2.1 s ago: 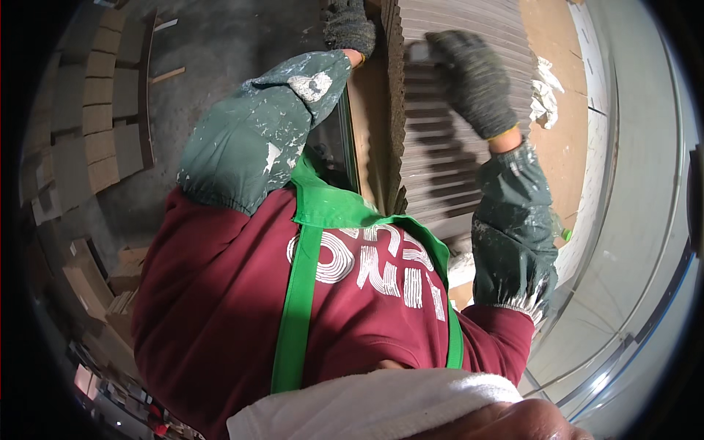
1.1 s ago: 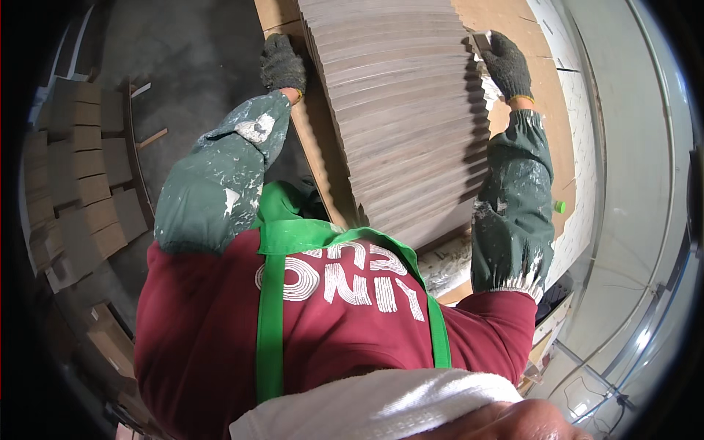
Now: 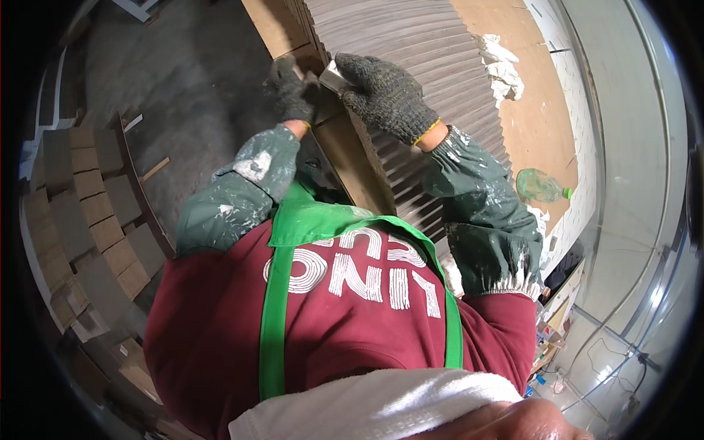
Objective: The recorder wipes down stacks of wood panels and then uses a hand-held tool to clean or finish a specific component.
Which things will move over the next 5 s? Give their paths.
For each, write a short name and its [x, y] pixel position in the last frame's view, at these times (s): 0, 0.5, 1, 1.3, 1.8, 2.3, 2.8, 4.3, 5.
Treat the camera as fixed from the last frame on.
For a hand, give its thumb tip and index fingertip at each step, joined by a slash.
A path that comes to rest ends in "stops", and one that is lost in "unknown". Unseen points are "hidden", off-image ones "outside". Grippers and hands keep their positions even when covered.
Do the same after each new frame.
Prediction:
small gray sponge block: [336, 78] [343, 80] [436, 58] [401, 78] [494, 51] [362, 110] [382, 101] [461, 38] [340, 81]
left hand: [309, 71]/[289, 56] [239, 2]/[241, 20] [234, 1]/[233, 18] [236, 3]/[234, 20] [229, 7]/[228, 28] [229, 8]/[231, 23] [227, 13]/[229, 20] [253, 10]/[249, 8] outside/[246, 5]
right hand: [349, 77]/[359, 53] [368, 93]/[362, 59] [440, 66]/[432, 45] [412, 86]/[406, 62] [506, 64]/[501, 44] [389, 118]/[374, 86] [403, 102]/[383, 77] [480, 40]/[473, 24] [366, 88]/[344, 57]

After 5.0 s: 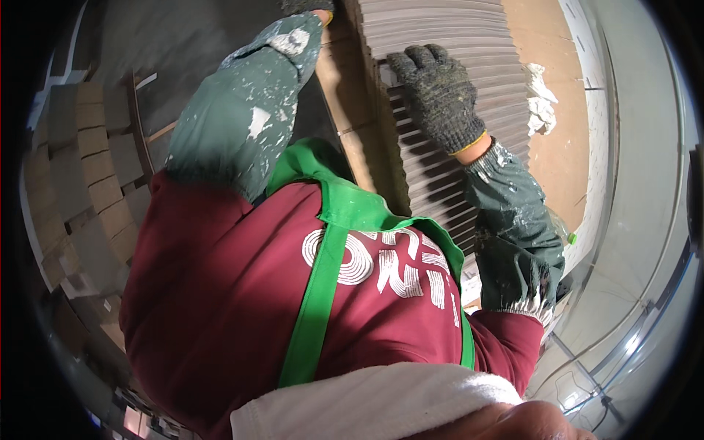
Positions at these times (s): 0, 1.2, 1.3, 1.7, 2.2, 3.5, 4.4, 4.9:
small gray sponge block: [389, 75] [404, 61] [452, 53] [511, 44] [493, 24] [351, 25] [473, 11] [511, 20]
right hand: [412, 86]/[399, 53] [421, 72]/[407, 45] [459, 60]/[456, 36] [524, 54]/[519, 35] [490, 22]/[497, 26] [374, 41]/[366, 6] [480, 21]/outside [522, 30]/[518, 12]

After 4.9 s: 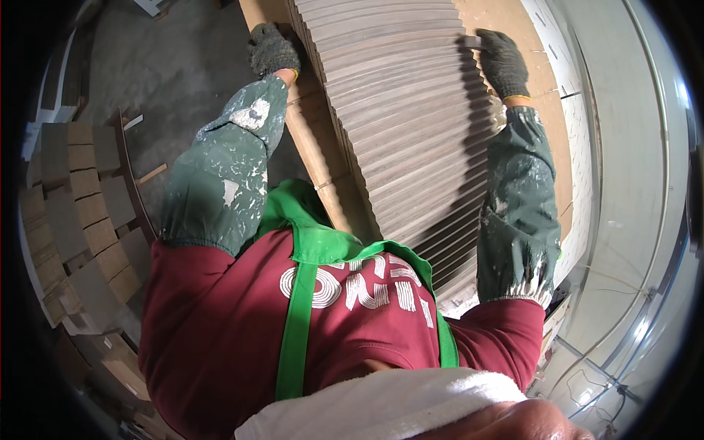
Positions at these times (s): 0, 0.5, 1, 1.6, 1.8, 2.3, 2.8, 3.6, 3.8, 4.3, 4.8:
small gray sponge block: [473, 43] [440, 40] [392, 36] [337, 60] [413, 34] [494, 38] [319, 110] [349, 180] [404, 161] [504, 153] [440, 186]
left hand: [272, 37]/[271, 31] [261, 43]/[258, 38] [280, 38]/[269, 28] [278, 40]/[268, 29] [272, 40]/[265, 30] [268, 38]/[264, 30] [267, 26]/[266, 28] [277, 31]/[271, 30] [274, 37]/[266, 33] [279, 33]/[271, 30] [271, 35]/[262, 31]
right hand: [485, 51]/[480, 33] [445, 47]/[434, 27] [404, 44]/[388, 23] [370, 53]/[346, 37] [429, 39]/[418, 20] [497, 50]/[499, 34] [337, 129]/[338, 100] [358, 199]/[371, 168] [407, 180]/[421, 155] [498, 159]/[511, 152] [451, 188]/[457, 168]

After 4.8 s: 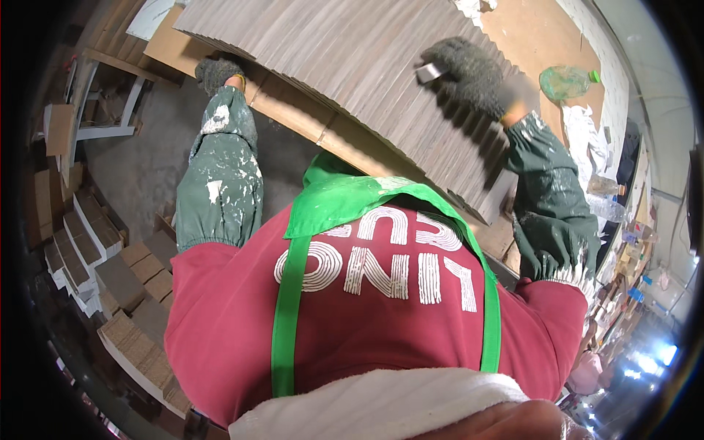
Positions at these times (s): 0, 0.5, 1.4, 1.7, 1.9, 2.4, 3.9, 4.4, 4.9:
small gray sponge block: [428, 73] [454, 18] [402, 55] [335, 135] [344, 96] [452, 16] [514, 26] [426, 67] [432, 43]
left hand: [223, 62]/[216, 65] [225, 60]/[217, 64] [240, 48]/[224, 49] [237, 53]/[222, 53] [233, 59]/[219, 60] [235, 57]/[221, 57] [242, 53]/[220, 55] [246, 71]/[229, 70] [226, 79]/[212, 78]
right hand: [441, 69]/[429, 46] [458, 32]/[455, 13] [413, 74]/[406, 43] [358, 134]/[337, 112] [373, 90]/[352, 69] [458, 32]/[457, 8] [513, 20]/[521, 14] [430, 94]/[432, 67] [445, 58]/[441, 32]

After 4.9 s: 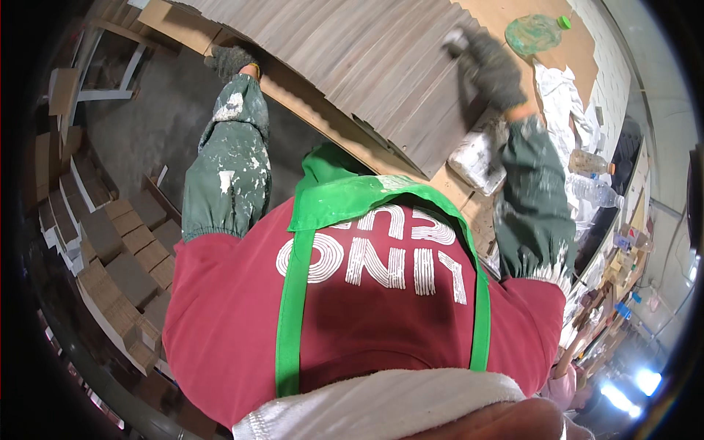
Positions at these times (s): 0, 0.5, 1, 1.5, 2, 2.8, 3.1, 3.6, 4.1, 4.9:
small gray sponge block: [454, 41] [499, 19] [432, 59] [370, 130] [362, 117] outside outside outside outside [303, 76]
left hand: [234, 46]/[219, 44] [234, 46]/[222, 44] [226, 49]/[218, 47] [207, 63]/[206, 60] [208, 62]/[209, 60] [198, 66]/[207, 72] [201, 65]/[205, 68] [201, 63]/[202, 65] [203, 68]/[210, 71] [210, 49]/[211, 54]
right hand: [464, 58]/[465, 31] [498, 28]/[501, 9] [433, 71]/[433, 47] [394, 139]/[375, 108] [390, 118]/[365, 91] [401, 2]/outside outside outside outside [335, 60]/[299, 51]

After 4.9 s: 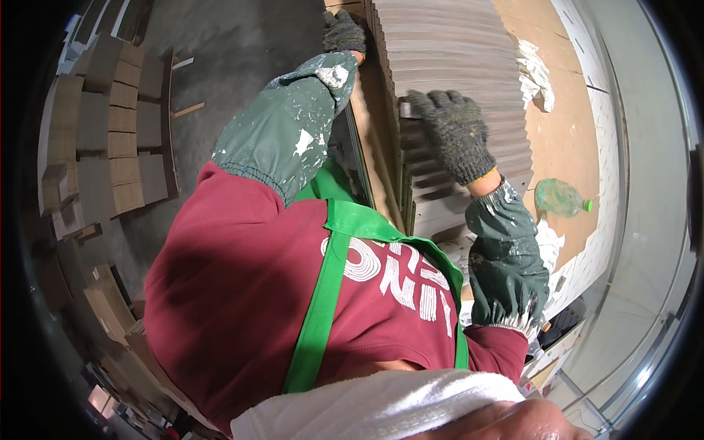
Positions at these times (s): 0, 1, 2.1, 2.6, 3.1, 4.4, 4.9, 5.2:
small gray sponge block: [408, 110] [447, 161] [451, 279] [464, 285] [468, 280] [474, 293] stops
small metal putty scraper: hidden hidden hidden [442, 301] [481, 305] [483, 307] stops
left hand: [340, 13]/[336, 17] [351, 33]/[343, 36] [445, 283]/[457, 271] [467, 281]/[466, 279] [475, 272]/[470, 273] [478, 285]/[476, 291] [479, 281]/[475, 286] [480, 279]/[478, 283]
right hand: [439, 120]/[424, 90] [445, 178]/[460, 150] [436, 290]/[454, 283] [430, 307]/[434, 309] [481, 317]/[480, 316] [484, 319]/[481, 314] stops

